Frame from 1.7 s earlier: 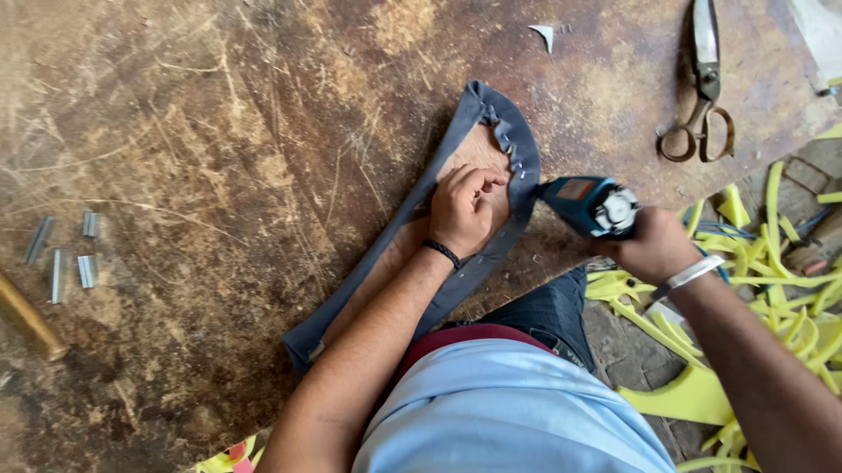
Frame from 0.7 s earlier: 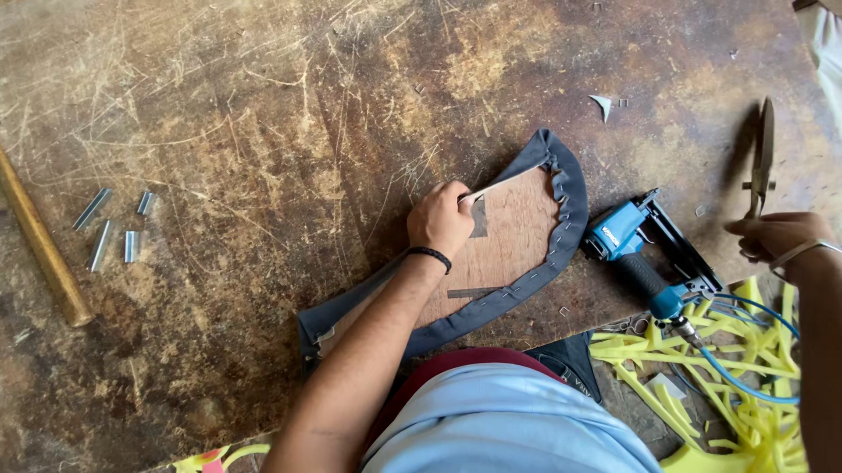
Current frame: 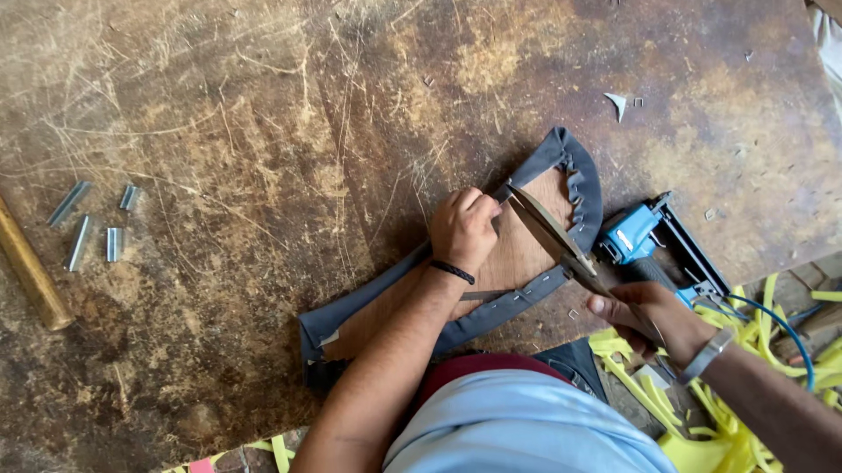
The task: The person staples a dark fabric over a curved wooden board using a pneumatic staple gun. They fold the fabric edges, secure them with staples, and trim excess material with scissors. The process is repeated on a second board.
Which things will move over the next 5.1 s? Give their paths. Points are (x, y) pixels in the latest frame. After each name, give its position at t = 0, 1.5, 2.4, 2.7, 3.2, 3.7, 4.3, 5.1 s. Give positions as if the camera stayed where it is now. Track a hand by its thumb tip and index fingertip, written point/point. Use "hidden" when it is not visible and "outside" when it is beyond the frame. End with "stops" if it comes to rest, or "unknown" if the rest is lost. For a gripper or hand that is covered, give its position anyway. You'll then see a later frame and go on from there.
curved board covered in dark fabric: (480, 269) (473, 266) (456, 259) (464, 267) (483, 271) (485, 291) (488, 227) (494, 236)
large metal scissors: (576, 260) (500, 310) (460, 317) (570, 210) (695, 141) (705, 135) stops
left hand: (487, 208)/(489, 215) (398, 270)/(399, 270) (363, 298)/(364, 306) (383, 293)/(372, 283) (398, 255)/(396, 256) (437, 320)/(439, 320) (478, 270)/(485, 231) (487, 253)/(468, 186)
right hand: (589, 299)/(605, 328) (537, 334)/(570, 364) (499, 346)/(542, 355) (607, 255)/(617, 261) (679, 177)/(695, 149) (475, 299)/(468, 290) (466, 274)/(456, 276) (597, 270)/(632, 242)

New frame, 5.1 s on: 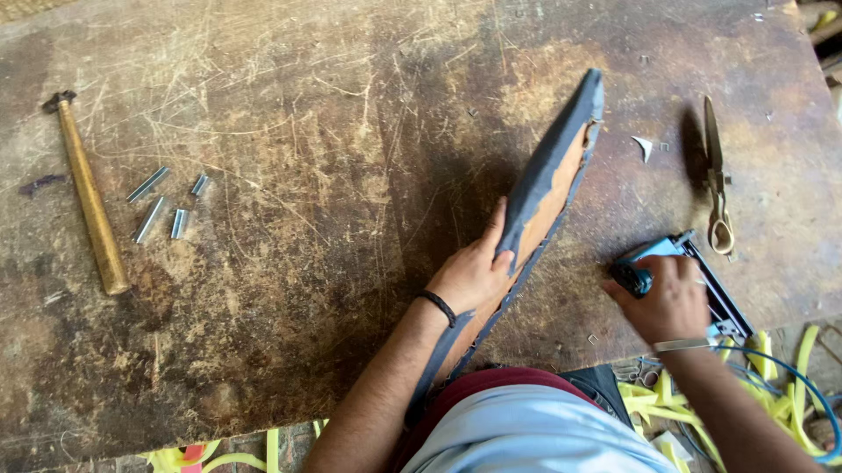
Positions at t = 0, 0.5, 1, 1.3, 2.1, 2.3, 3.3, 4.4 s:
curved board covered in dark fabric: (516, 243) (516, 242) (514, 235) (514, 235) (500, 186) (499, 190) (468, 178) (524, 202)
blue pneumatic staple gun: (668, 279) (611, 267) (567, 272) (562, 290) (648, 257) (648, 257) (648, 257) (561, 249)
left hand: (508, 257)/(495, 198) (507, 258)/(493, 193) (502, 267)/(492, 194) (504, 280)/(490, 195) (499, 247)/(468, 199) (484, 259)/(465, 216) (472, 276)/(436, 226) (495, 285)/(476, 228)
right hand: (608, 291)/(642, 267) (595, 296)/(603, 266) (563, 299)/(579, 287) (557, 315)/(574, 307) (523, 243)/(504, 250) (507, 239)/(491, 247) (475, 233)/(471, 243) (565, 285)/(596, 287)

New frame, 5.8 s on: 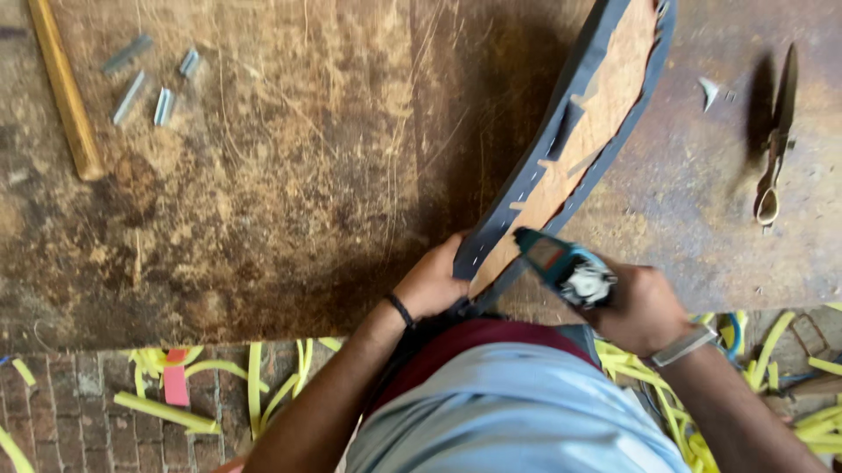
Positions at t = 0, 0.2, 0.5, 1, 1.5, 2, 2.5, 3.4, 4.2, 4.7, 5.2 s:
curved board covered in dark fabric: (568, 151) (587, 150) (592, 191) (589, 196) (602, 176) (588, 192) (557, 197) (544, 186) (546, 190) (549, 190) (558, 182)
blue pneumatic staple gun: (572, 273) (673, 220) (722, 238) (722, 238) (722, 238) (722, 238) (722, 238) (707, 234) (761, 82) (742, 117) (695, 164)
left hand: (474, 277)/(479, 229) (437, 286)/(449, 237) (387, 332)/(445, 264) (629, 190)/(642, 95) (655, 123)/(648, 69) (711, 132)/(743, 46) (644, 114)/(661, 20) (607, 125)/(630, 26) (608, 128)/(632, 23) (604, 152)/(636, 31) (588, 188)/(607, 55)
right hand: (581, 300)/(590, 269) (657, 249)/(698, 211) (685, 168)/(668, 163) (708, 134)/(680, 132) (706, 127)/(674, 125) (682, 123)/(654, 123) (655, 85)/(623, 104) (681, 249)/(732, 218) (712, 123)/(740, 94) (696, 150)/(721, 118) (659, 194)/(669, 173)

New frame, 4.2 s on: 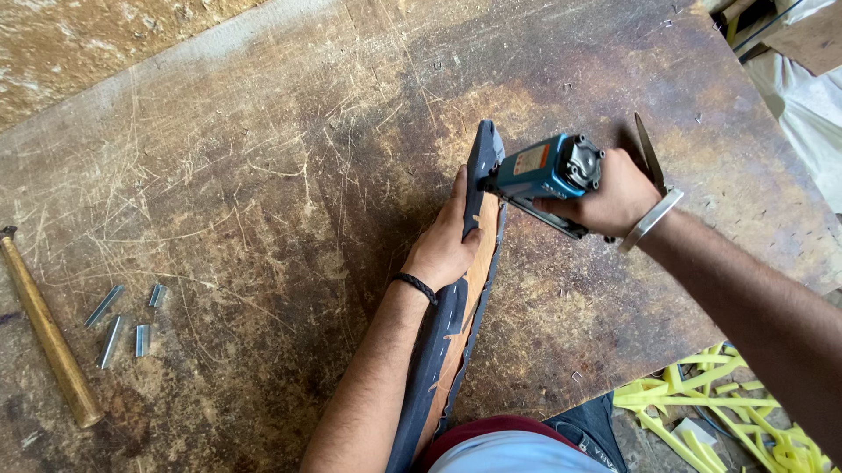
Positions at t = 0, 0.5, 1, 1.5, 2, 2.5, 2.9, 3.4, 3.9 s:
curved board covered in dark fabric: (458, 296) (458, 297) (459, 289) (463, 282) (461, 286) (459, 289) (452, 289) (473, 294) (489, 294)
blue pneumatic staple gun: (553, 173) (551, 201) (544, 242) (537, 269) (543, 293) (526, 286) (531, 279) (609, 283) (611, 263)
left hand: (481, 232)/(457, 165) (486, 251)/(459, 171) (484, 285)/(450, 190) (477, 315)/(440, 198) (476, 312)/(441, 199) (462, 305)/(436, 206) (464, 304)/(434, 202) (482, 296)/(470, 203) (507, 300)/(502, 228)
right hand: (541, 208)/(552, 180) (538, 232)/(547, 201) (535, 270)/(539, 248) (525, 298)/(537, 284) (532, 320)/(534, 296) (515, 312)/(526, 299) (536, 301)/(553, 291) (586, 312)/(595, 258) (512, 228)/(519, 183)

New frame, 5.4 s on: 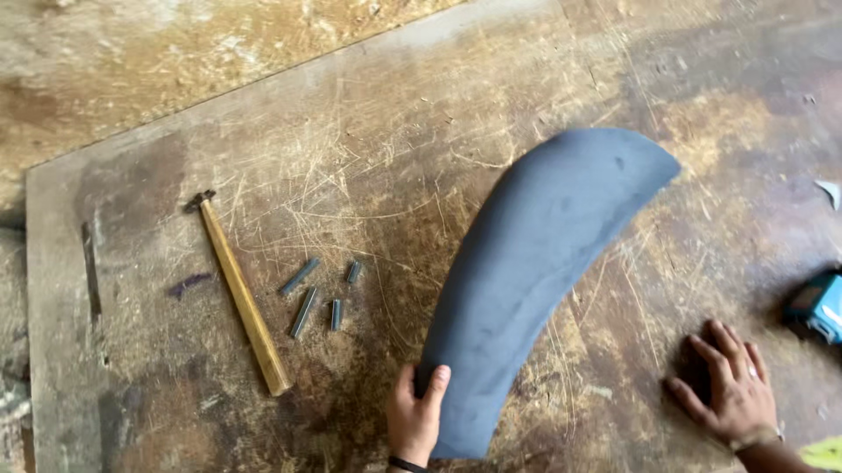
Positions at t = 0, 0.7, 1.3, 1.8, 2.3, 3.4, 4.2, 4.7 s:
curved board covered in dark fabric: (533, 256) (487, 334) (305, 378) hidden hidden (203, 311) stops
blue pneumatic staple gun: (821, 309) (821, 309) (821, 309) (821, 309) (821, 309) (821, 309) (821, 309) outside
triangular plywood board with dark fabric: hidden outside outside outside outside outside outside (645, 306)
left hand: (442, 368)/(430, 383) (373, 350)/(381, 348) (350, 358)/(349, 344) (427, 376)/(424, 355) unknown
right hand: (671, 381)/(694, 334) (637, 462)/(653, 453) outside outside outside outside outside outside

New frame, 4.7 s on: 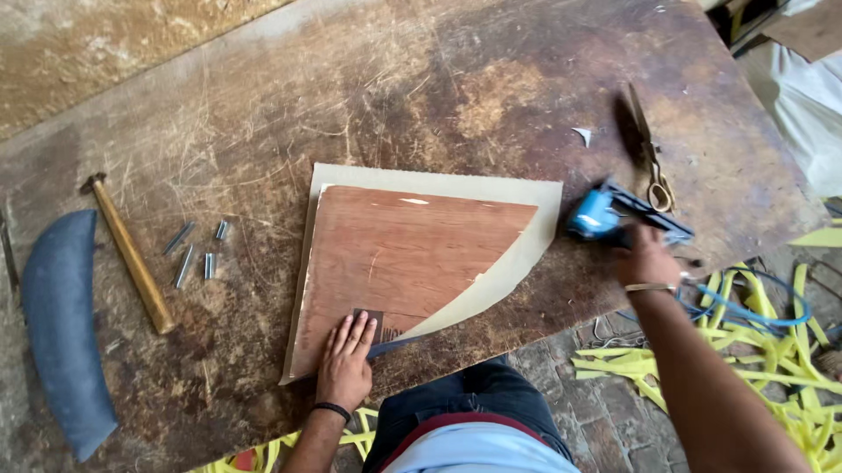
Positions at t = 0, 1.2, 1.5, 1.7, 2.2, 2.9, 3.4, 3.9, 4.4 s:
blue pneumatic staple gun: (621, 221) (633, 206) stops
triangular plywood board with dark fabric: (401, 256) (412, 251) (404, 242) (410, 245) (412, 250) (411, 252) (409, 247) (404, 244) (384, 247)
left hand: (363, 355)/(371, 320) (324, 300)/(311, 295) (310, 301)/(301, 295) (311, 303)/(305, 296) (303, 381)/(295, 373) (304, 374)/(295, 380) (301, 372)/(294, 376) (298, 310)/(290, 305) (452, 201)/(425, 184)
right hand: (616, 256)/(632, 232) (509, 219)/(534, 195) (513, 214)/(537, 189) (512, 216)/(536, 200) (486, 249)/(489, 266) (489, 244)/(487, 258) (487, 242)/(482, 258) (484, 246)/(480, 263) (536, 234)/(546, 216)

